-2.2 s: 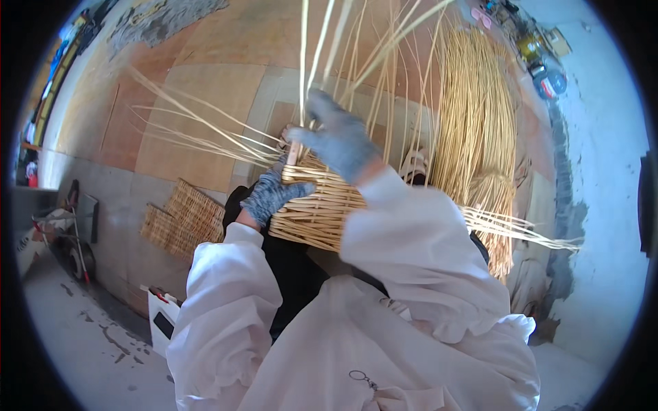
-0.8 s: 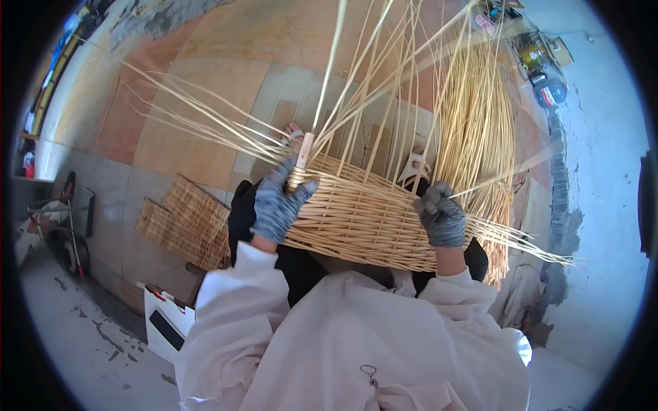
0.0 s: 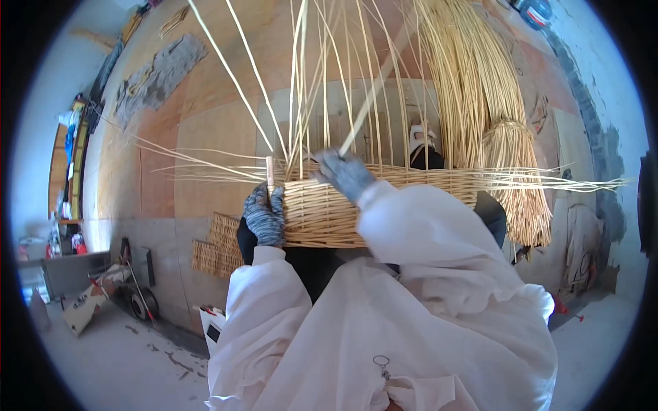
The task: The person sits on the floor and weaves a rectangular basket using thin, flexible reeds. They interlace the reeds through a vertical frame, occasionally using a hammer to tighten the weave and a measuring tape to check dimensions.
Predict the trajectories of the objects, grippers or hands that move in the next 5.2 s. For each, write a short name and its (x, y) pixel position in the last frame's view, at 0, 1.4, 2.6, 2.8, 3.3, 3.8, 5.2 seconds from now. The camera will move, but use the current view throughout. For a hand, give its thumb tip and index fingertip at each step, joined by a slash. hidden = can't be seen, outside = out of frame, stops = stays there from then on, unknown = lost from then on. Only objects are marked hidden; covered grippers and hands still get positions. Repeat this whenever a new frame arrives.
rectangular woven reed basket: (350, 209) (386, 205) (425, 203) (394, 199) (391, 200) (346, 193) (290, 190)
left hand: (278, 192)/(267, 187) (379, 181)/(366, 160) (418, 136)/(414, 127) (470, 170)/(460, 141) (489, 186)/(484, 160) (483, 135)/(475, 113) (277, 201)/(273, 176)
right hand: (329, 148)/(319, 148) (442, 151)/(437, 147) (484, 155)/(482, 145) (501, 132)/(497, 127) (483, 161)/(478, 147) (456, 176)/(464, 170) (283, 134)/(286, 137)

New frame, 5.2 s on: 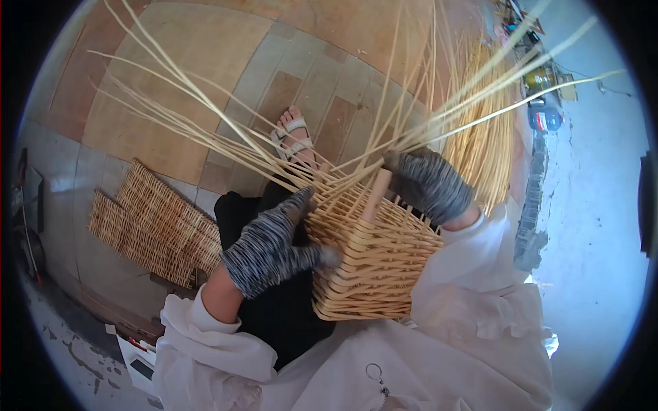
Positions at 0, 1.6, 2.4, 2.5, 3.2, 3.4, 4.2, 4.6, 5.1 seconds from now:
rectangular woven reed basket: (368, 252) (359, 229) (382, 249) (380, 248) (377, 252) (376, 250) (384, 249) stops
blue and white tape measure: hidden (398, 313) (455, 284) (456, 287) (473, 293) (462, 251) (477, 248) (474, 246) (445, 335)
left hand: (332, 256)/(309, 192) (266, 163)/(240, 152) (328, 161)/(325, 149) (325, 161)/(323, 150) (317, 132)/(331, 147) (330, 139)/(331, 147) (270, 104)/(245, 131) (260, 105)/(245, 121) (520, 367)/(516, 348)
right hand: (393, 155)/(380, 154) (399, 309)/(397, 307) (468, 295)/(460, 284) (466, 298)/(460, 288) (458, 281)/(458, 292) (452, 247)/(452, 259) (481, 248)/(480, 245) (486, 251)/(485, 245) (437, 333)/(435, 331)

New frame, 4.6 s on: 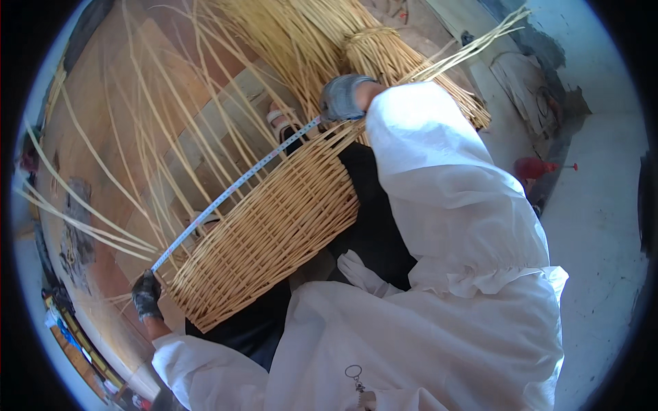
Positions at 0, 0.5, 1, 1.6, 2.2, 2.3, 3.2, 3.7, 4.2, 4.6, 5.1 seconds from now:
rectangular woven reed basket: (265, 232) (265, 232) (265, 232) (259, 240) (247, 238) (217, 188) (205, 201) (206, 229) (180, 208) (192, 194) (219, 229)
blue and white tape measure: (341, 116) (472, 201) hidden hidden hidden hidden hidden hidden hidden hidden hidden
left hand: (144, 274)/(150, 280) (365, 351)/(335, 299) (447, 324)/(435, 289) (248, 202)/(242, 197) (135, 304)/(151, 316) (119, 303)/(137, 317) (90, 299)/(104, 303) (247, 212)/(189, 202) (257, 197)/(212, 186) (278, 214)/(242, 208) (164, 210)/(178, 219)
right hand: (324, 121)/(329, 111) (456, 211)/(458, 207) (416, 158)/(415, 152) (251, 181)/(235, 167) (293, 91)/(308, 83) outside (345, 19)/(365, 21) (437, 102)/(439, 94) (156, 114)/(125, 128) (185, 138)/(152, 153) (491, 128)/(489, 67)

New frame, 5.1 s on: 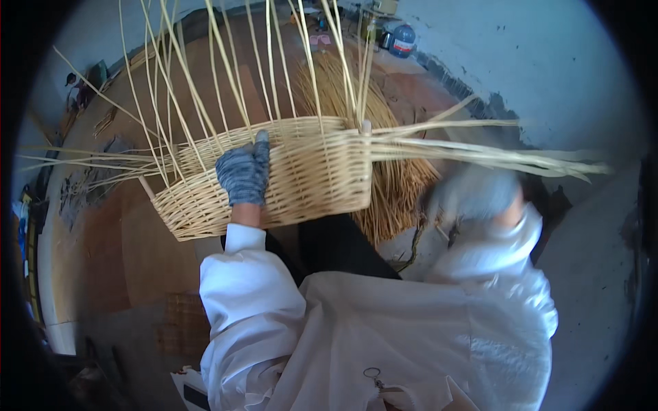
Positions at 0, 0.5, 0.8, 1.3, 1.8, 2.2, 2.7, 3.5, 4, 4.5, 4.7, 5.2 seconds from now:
rectangular woven reed basket: (272, 180) (294, 158) (300, 140) (224, 169) (245, 182) (232, 185) (252, 229) (262, 233) (248, 238) (264, 229) stops
blue and white tape measure: hidden hidden hidden hidden hidden hidden hidden hidden (423, 311) (409, 272) (395, 247) (352, 216)
left hand: (271, 132)/(259, 155) (438, 193)/(424, 131) (404, 38)/(382, 50) (137, 144)/(146, 135) (151, 155)/(169, 139) (141, 163)/(153, 163) (177, 180)/(190, 179) (253, 263)/(217, 233) (231, 277)/(206, 235) (253, 274)/(222, 232) (325, 274)/(321, 254) (216, 243)/(224, 245)
right hand: (435, 145)/(436, 119) (424, 158)/(431, 146) (426, 93)/(424, 87) (215, 100)/(220, 107) (220, 110)/(232, 112) (208, 111)/(225, 115) (261, 160)/(261, 172) (429, 197)/(419, 193) (404, 302)/(410, 303) (412, 263)/(415, 260) (394, 252)/(381, 231) (340, 216)/(347, 216)

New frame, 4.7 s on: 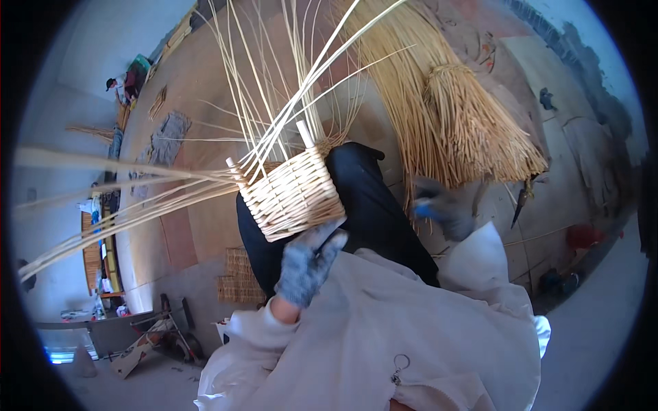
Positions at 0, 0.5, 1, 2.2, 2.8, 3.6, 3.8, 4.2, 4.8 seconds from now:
rectangular woven reed basket: (290, 191) (290, 191) (307, 185) (295, 188) (302, 192) (309, 186) (312, 188) (307, 191) (282, 202)
blue and white tape measure: (424, 209) (352, 184) (272, 135) (319, 115) hidden hidden hidden hidden hidden
left hand: (339, 240)/(335, 219) (244, 214)/(253, 213) (224, 171)/(233, 176) (231, 169)/(230, 166) (271, 196)/(261, 178) (279, 193)/(267, 177) (280, 191)/(269, 174) (278, 197)/(260, 186) (261, 217)/(248, 206)
right hand: (424, 213)/(415, 186) (349, 181)/(362, 178) (267, 133)/(278, 125) (330, 106)/(342, 100) (438, 181)/(441, 167) (283, 112)/(295, 111) (260, 93)/(264, 87) (304, 127)/(319, 151) (311, 122)/(314, 145)

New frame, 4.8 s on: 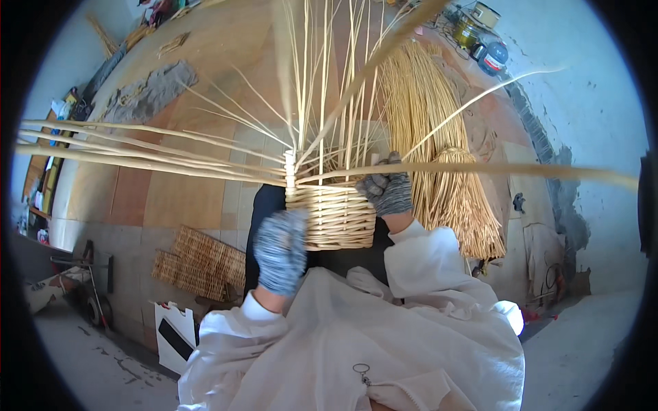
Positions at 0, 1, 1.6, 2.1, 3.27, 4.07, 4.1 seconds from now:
rectangular woven reed basket: (331, 211) (332, 210) (332, 209) (345, 219) (339, 212) (350, 209) (345, 209)
left hand: (310, 217)/(301, 200) (356, 191)/(337, 167) (345, 170)/(330, 177) (324, 205)/(310, 193) (326, 178)/(309, 164) (328, 171)/(309, 167) (328, 173)/(309, 168)
right hand: (396, 155)/(389, 175) (354, 97)/(356, 89) (416, 158)/(399, 175) (425, 177)/(416, 186) (380, 165)/(377, 169) (385, 115)/(382, 113) (402, 139)/(396, 138)

